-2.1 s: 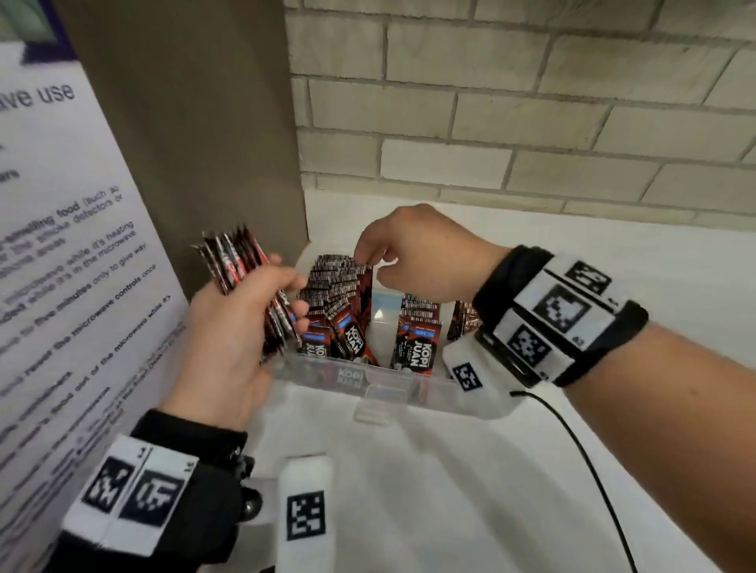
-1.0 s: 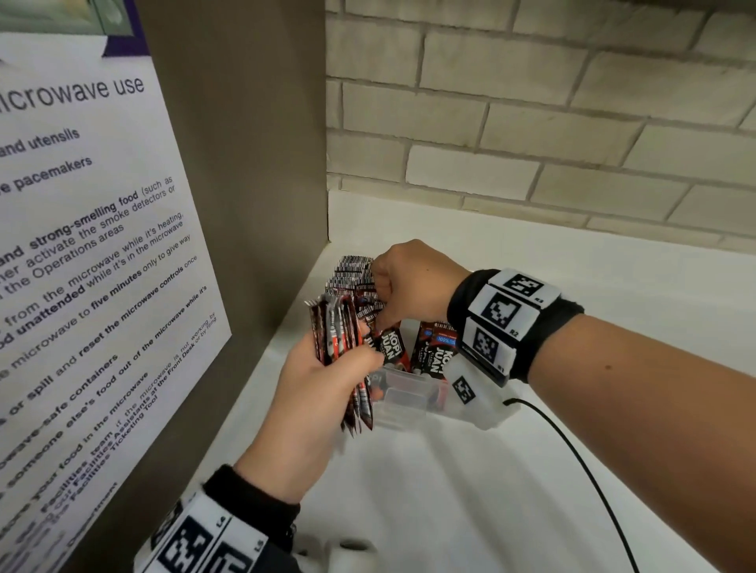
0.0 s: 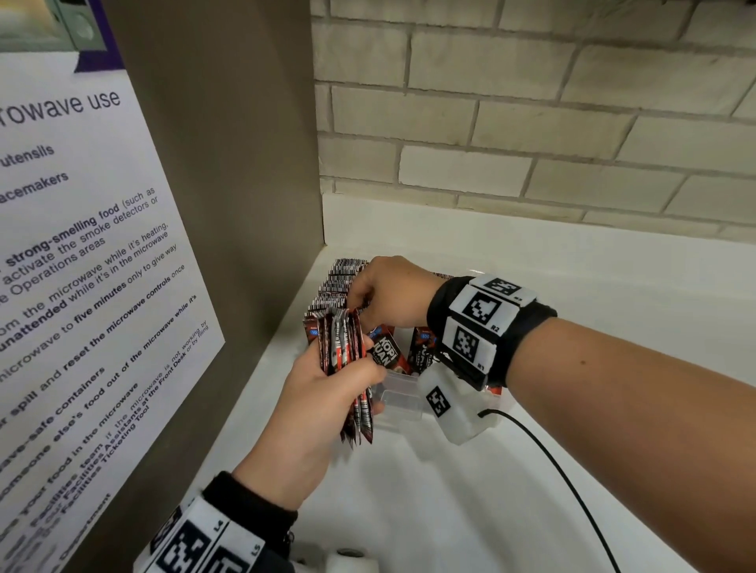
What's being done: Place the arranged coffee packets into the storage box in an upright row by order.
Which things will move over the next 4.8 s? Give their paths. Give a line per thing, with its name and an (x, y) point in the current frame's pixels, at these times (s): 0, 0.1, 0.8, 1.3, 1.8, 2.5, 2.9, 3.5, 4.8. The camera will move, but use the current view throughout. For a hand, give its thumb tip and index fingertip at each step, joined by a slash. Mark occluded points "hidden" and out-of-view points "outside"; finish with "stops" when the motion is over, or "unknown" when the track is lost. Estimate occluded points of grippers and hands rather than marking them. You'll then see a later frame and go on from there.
large bundle of red-black coffee packets: (347, 369) (348, 370) (344, 371) (338, 382) (320, 382) (327, 385) (344, 381) (341, 364) (351, 346)
few loose Kopi Juan coffee packets: (384, 347) (387, 346) (390, 343) (385, 346) (369, 358) (379, 350) (394, 341) (396, 336) (397, 348)
left hand: (380, 368)/(380, 340) (381, 368)/(380, 344) (380, 367)/(378, 348) (368, 375)/(367, 349) (354, 373)/(350, 351) (361, 378)/(360, 353) (377, 375)/(374, 347) (378, 360)/(381, 340) (384, 345)/(382, 316)
right hand: (351, 324)/(345, 306) (354, 323)/(350, 311) (360, 320)/(360, 300) (370, 325)/(359, 303) (337, 351)/(365, 334) (358, 345)/(357, 325) (375, 329)/(376, 310) (380, 330)/(382, 310) (376, 341)/(352, 299)

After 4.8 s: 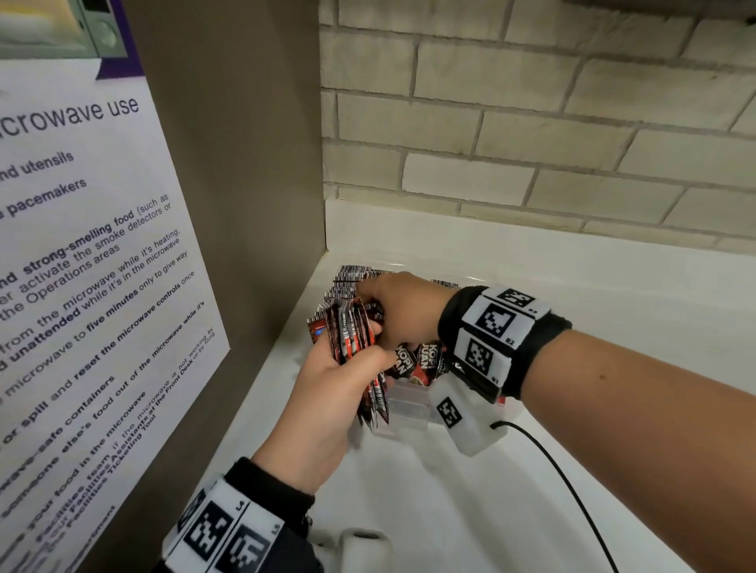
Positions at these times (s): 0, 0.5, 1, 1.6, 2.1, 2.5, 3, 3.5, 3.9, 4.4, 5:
large bundle of red-black coffee packets: (358, 354) (343, 361) (324, 344) (427, 400) (397, 408) (311, 371) (342, 372) (343, 373) (342, 377) stops
few loose Kopi Juan coffee packets: (403, 357) (392, 326) (452, 288) (454, 402) hidden hidden hidden hidden hidden hidden hidden
left hand: (392, 354)/(389, 325) (381, 354)/(380, 333) (365, 320)/(359, 323) (478, 406)/(480, 383) (461, 437)/(453, 383) (357, 360)/(357, 354) (374, 373)/(389, 344) (381, 380)/(386, 345) (383, 387)/(382, 348) (383, 390)/(388, 352) (385, 394)/(384, 348)
right hand: (381, 349)/(357, 306) (385, 306)/(379, 283) (463, 265)/(469, 233) (463, 392)/(477, 362) (364, 525)/(391, 299) (378, 251)/(374, 262) (410, 366)/(419, 361) (400, 371)/(413, 360) (414, 370)/(412, 361) (409, 361)/(414, 354) (416, 327)/(414, 317)

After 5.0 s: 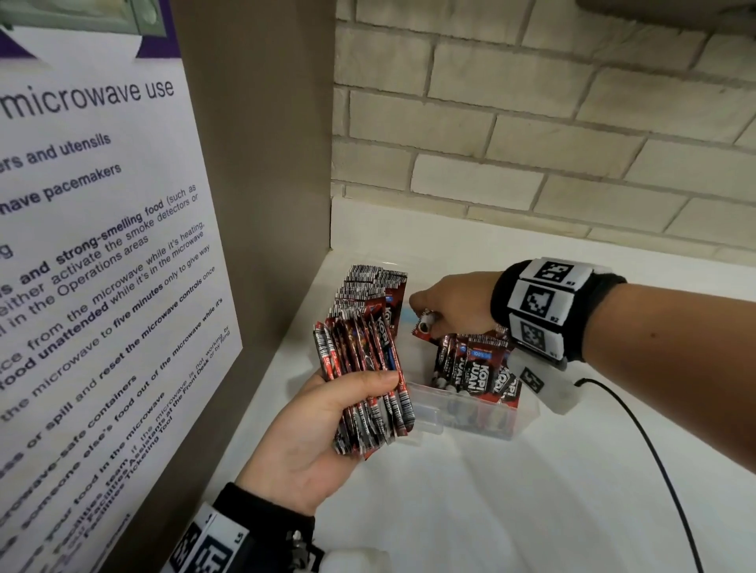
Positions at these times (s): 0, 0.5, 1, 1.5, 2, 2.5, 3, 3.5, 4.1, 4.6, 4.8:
large bundle of red-black coffee packets: (364, 382) (421, 330) (452, 314) (471, 314) (463, 309) (440, 297) (339, 320) (334, 329) (363, 327) (455, 324) (442, 320)
single Kopi Juan coffee packet: (426, 325) (448, 303) (477, 255) (561, 323) (601, 307) (525, 372) (520, 385) (519, 388) (518, 391) (516, 382) (517, 380)
left hand: (408, 397)/(401, 350) (471, 326)/(424, 314) (480, 322)/(476, 312) (502, 321)/(509, 317) (492, 312)/(489, 308) (473, 297)/(473, 291) (372, 321)/(382, 293) (364, 326)/(374, 308) (394, 329)/(402, 305) (481, 328)/(478, 323) (471, 324)/(472, 322)
right hand: (427, 329)/(425, 319) (443, 319)/(454, 310) (482, 244)/(480, 241) (576, 320)/(572, 316) (594, 310)/(622, 267) (547, 354)/(505, 366) (507, 376)/(508, 345) (385, 359)/(389, 374) (471, 350)/(450, 339) (515, 364)/(513, 354) (514, 365)/(515, 348)

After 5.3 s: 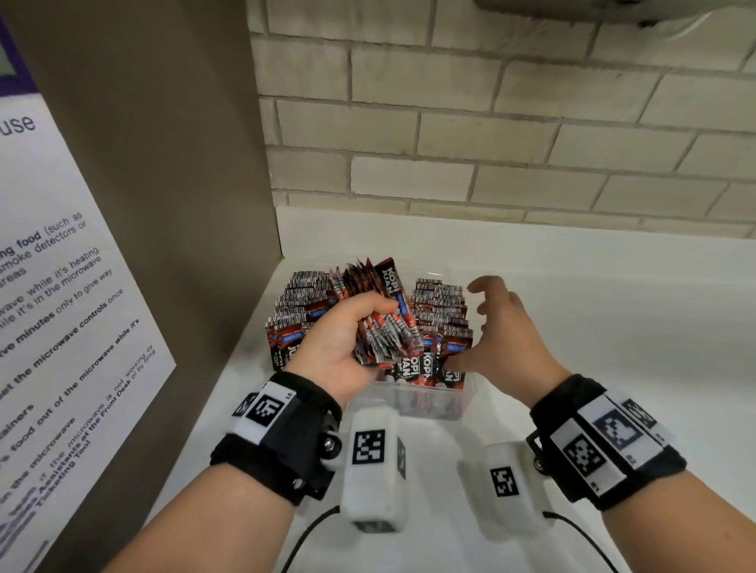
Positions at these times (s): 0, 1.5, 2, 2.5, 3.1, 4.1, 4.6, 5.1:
large bundle of red-black coffee packets: (377, 311) (255, 341) (275, 353) (257, 352) (278, 356) (265, 324) (301, 321) (307, 319)
clear plastic storage box: (369, 378) (368, 360) (384, 372) (388, 372) stops
left hand: (404, 310)/(406, 301) (290, 341)/(292, 315) (304, 355)/(320, 325) (302, 357)/(305, 315) (309, 358)/(322, 329) (302, 318)/(311, 290) (339, 319)/(338, 290) (344, 317)/(337, 284)
right hand: (449, 365)/(464, 295) (318, 361)/(331, 337) (345, 377)/(345, 364) (334, 375)/(353, 346) (359, 368)/(364, 335) (324, 304)/(334, 286) (324, 357)/(330, 325) (343, 316)/(330, 300)

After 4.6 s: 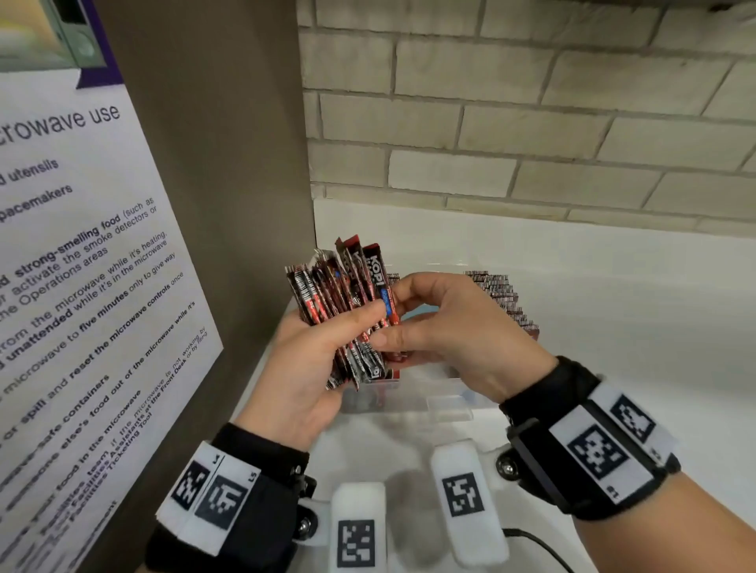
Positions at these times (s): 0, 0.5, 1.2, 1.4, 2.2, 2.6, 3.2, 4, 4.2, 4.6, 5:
large bundle of red-black coffee packets: (346, 311) (351, 309) (334, 303) (344, 308) (297, 300) (281, 305) (286, 308) (349, 303) (356, 302) (342, 301) (344, 303)
thin stack of Kopi Juan coffee packets: hidden hidden hidden (383, 311) (409, 293) (397, 327) (395, 344) hidden hidden hidden hidden
small stack of Kopi Juan coffee packets: hidden hidden hidden hidden hidden hidden hidden (372, 289) (387, 293) (397, 291) (404, 288)
left hand: (384, 310)/(380, 282) (389, 308)/(380, 275) (368, 281)/(375, 269) (374, 286)/(381, 267) (331, 284)/(333, 276) (312, 287)/(310, 275) (317, 292)/(315, 279) (368, 287)/(378, 273) (376, 282)/(380, 269) (386, 299)/(383, 271) (399, 317)/(389, 273)
right hand: (368, 347)/(374, 316) (385, 307)/(373, 292) (370, 327)/(361, 284) (375, 325)/(371, 290) (397, 301)/(406, 275) (377, 355)/(385, 337) (401, 362)/(403, 342) (370, 299)/(385, 282) (383, 302)/(394, 273) (391, 311)/(384, 295) (399, 310)/(392, 289)

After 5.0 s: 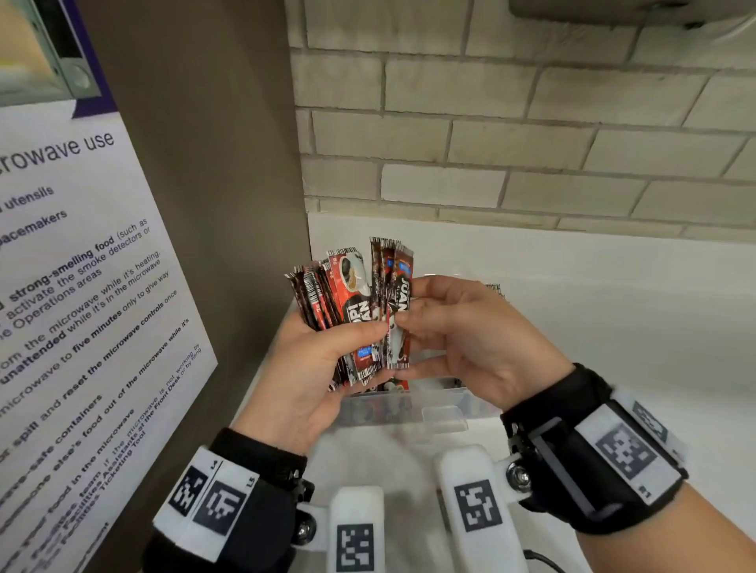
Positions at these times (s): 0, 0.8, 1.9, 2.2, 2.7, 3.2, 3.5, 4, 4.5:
large bundle of red-black coffee packets: (337, 317) (274, 318) (285, 317) (328, 325) (350, 330) (358, 340) (336, 323) (353, 309) (355, 323)
small stack of Kopi Juan coffee packets: (393, 302) (413, 305) (403, 316) (409, 346) stops
pair of Kopi Juan coffee packets: (356, 307) (288, 313) (300, 312) (349, 322) (409, 329) (408, 346) (426, 294) (376, 289) (396, 314)
left hand: (390, 330)/(380, 287) (316, 303)/(299, 296) (319, 296)/(315, 288) (362, 324)/(369, 314) (392, 343)/(395, 309) (401, 338)/(403, 316) (358, 309)/(371, 299) (389, 306)/(391, 282) (387, 308)/(387, 297)
right hand: (391, 322)/(384, 302) (418, 323)/(422, 317) (406, 323)/(411, 318) (375, 234)/(387, 235) (399, 301)/(412, 274) (388, 325)/(383, 263) (432, 272)/(450, 256) (399, 279)/(404, 296) (390, 310)/(383, 284)

